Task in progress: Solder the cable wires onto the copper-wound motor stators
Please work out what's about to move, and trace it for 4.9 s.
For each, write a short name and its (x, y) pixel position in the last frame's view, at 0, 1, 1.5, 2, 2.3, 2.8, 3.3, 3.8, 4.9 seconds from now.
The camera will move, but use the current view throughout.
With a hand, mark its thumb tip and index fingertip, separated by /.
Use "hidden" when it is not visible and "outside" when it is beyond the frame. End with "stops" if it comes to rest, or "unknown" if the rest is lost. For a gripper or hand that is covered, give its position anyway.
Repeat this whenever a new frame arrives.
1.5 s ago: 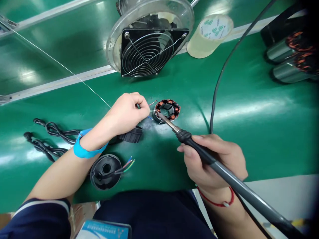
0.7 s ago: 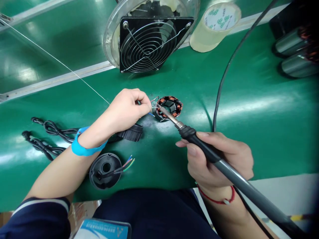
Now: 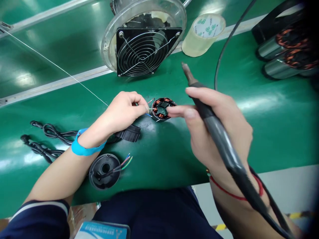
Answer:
soldering iron: (213, 126) (173, 113) (181, 109) (176, 117) (188, 116) (220, 162) (217, 161) (218, 161) (199, 156)
solder wire: (74, 78) (66, 81) (66, 61) (68, 69) (70, 71) (77, 80) (81, 82) stops
right hand: (180, 114)/(183, 91) (155, 113)/(159, 92) (155, 109)/(168, 83) (159, 116)/(160, 93) (167, 113)/(171, 89) (180, 144)/(189, 135) (177, 144)/(186, 135) (177, 144)/(187, 134) (164, 140)/(168, 132)

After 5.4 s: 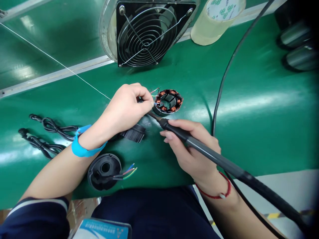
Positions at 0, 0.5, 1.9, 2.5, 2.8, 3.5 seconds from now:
soldering iron: (204, 150) (219, 116) (170, 100) (170, 99) (174, 103) (173, 103)
solder wire: (75, 74) (57, 62) outside hidden hidden outside
copper-wound motor stator: (169, 102) (166, 102) (153, 107) (153, 108) (156, 110) (158, 106)
black motor cap with power cable: (135, 133) (135, 133) (136, 124) (139, 130) (136, 133) (132, 129)
left hand: (149, 103)/(150, 109) (147, 105)/(148, 105) (152, 101)/(148, 103) (157, 99)/(154, 101) (154, 109)/(145, 112) (156, 104)/(149, 110)
right hand: (167, 134)/(169, 124) (188, 100)/(186, 81) (161, 99)/(159, 76) (169, 99)/(164, 72) (170, 102)/(166, 76) (158, 111)/(155, 84)

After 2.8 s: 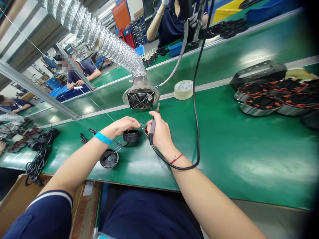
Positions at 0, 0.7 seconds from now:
solder wire: (92, 101) (98, 105)

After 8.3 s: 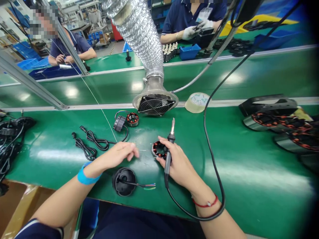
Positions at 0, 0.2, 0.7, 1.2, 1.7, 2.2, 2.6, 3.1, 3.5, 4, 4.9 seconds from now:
soldering iron: (169, 156) (178, 156) (172, 174) (172, 173) (173, 169) (193, 181) (195, 185) (193, 184) (193, 184) (187, 176) (192, 185)
solder wire: (96, 98) (100, 103) (101, 106) (96, 106) (96, 108) (107, 102) stops
black motor cap with power cable: (125, 181) (125, 181) (127, 180) (124, 180) (124, 182) (131, 161) (132, 160) stops
left hand: (139, 149)/(139, 162) (138, 176)/(135, 178) (139, 171)/(142, 175) (144, 156)/(140, 162) (146, 159)/(146, 165) (148, 145)/(147, 149) (148, 144)/(149, 149) stops
right hand: (159, 157)/(158, 142) (167, 158)/(166, 138) (155, 169)/(158, 156) (153, 166)/(161, 153) (156, 160)/(163, 149) (176, 165)/(177, 159) (175, 168)/(176, 164) (174, 169)/(176, 164) (173, 169)/(175, 164) (171, 163)/(173, 155) (170, 169)/(173, 163)

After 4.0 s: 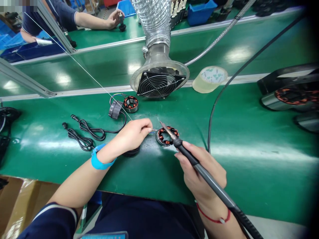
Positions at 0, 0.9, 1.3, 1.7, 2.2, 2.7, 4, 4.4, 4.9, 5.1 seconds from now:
soldering iron: (198, 168) (203, 178) (203, 177) (202, 176) (201, 167) (182, 143) (174, 146) (180, 147) (208, 159) (219, 191)
solder wire: (99, 84) (98, 84) (100, 85) (101, 85) (101, 86) (100, 85) (92, 87) (97, 78) (99, 89) (104, 87)
left hand: (150, 129)/(149, 134) (150, 129)/(150, 135) (150, 130)/(151, 135) (149, 130)/(151, 135) (150, 129)/(150, 135) (151, 129)/(150, 135) (150, 130)/(149, 132) (154, 137)/(154, 141) (150, 139)/(152, 145) (150, 140)/(151, 147)
right hand: (177, 153)/(181, 144) (175, 159)/(179, 153) (176, 159)/(181, 153) (175, 159)/(179, 153) (178, 152)/(184, 139) (168, 136)/(169, 120) (158, 138)/(162, 125) (162, 139)/(168, 124) (186, 146)/(188, 132) (186, 167)/(192, 161)

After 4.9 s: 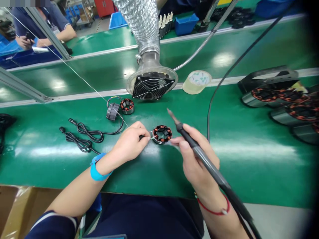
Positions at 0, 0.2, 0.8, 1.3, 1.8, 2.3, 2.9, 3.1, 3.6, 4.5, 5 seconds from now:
soldering iron: (198, 151) (209, 179) (204, 179) (203, 180) (202, 171) (178, 151) (176, 150) (179, 145) (177, 149) (198, 168) (204, 182)
solder wire: (97, 92) (102, 91) (104, 95) (104, 96) (105, 96) (104, 95) (102, 94) (111, 88) (104, 90) (104, 95) (108, 97)
left hand: (146, 137)/(149, 143) (147, 139)/(148, 145) (147, 138)/(148, 144) (146, 137)/(148, 142) (147, 137)/(148, 142) (147, 136)/(149, 140) (150, 134)/(151, 139) (152, 138)/(157, 142) (149, 136)/(153, 140) stops
right hand: (179, 141)/(179, 128) (180, 161)/(185, 154) (176, 163)/(180, 158) (176, 164)/(180, 158) (176, 156)/(181, 143) (164, 139)/(162, 127) (159, 141)/(162, 126) (159, 140)/(165, 124) (164, 140)/(162, 128) (177, 152)/(180, 140) (175, 166)/(181, 158)

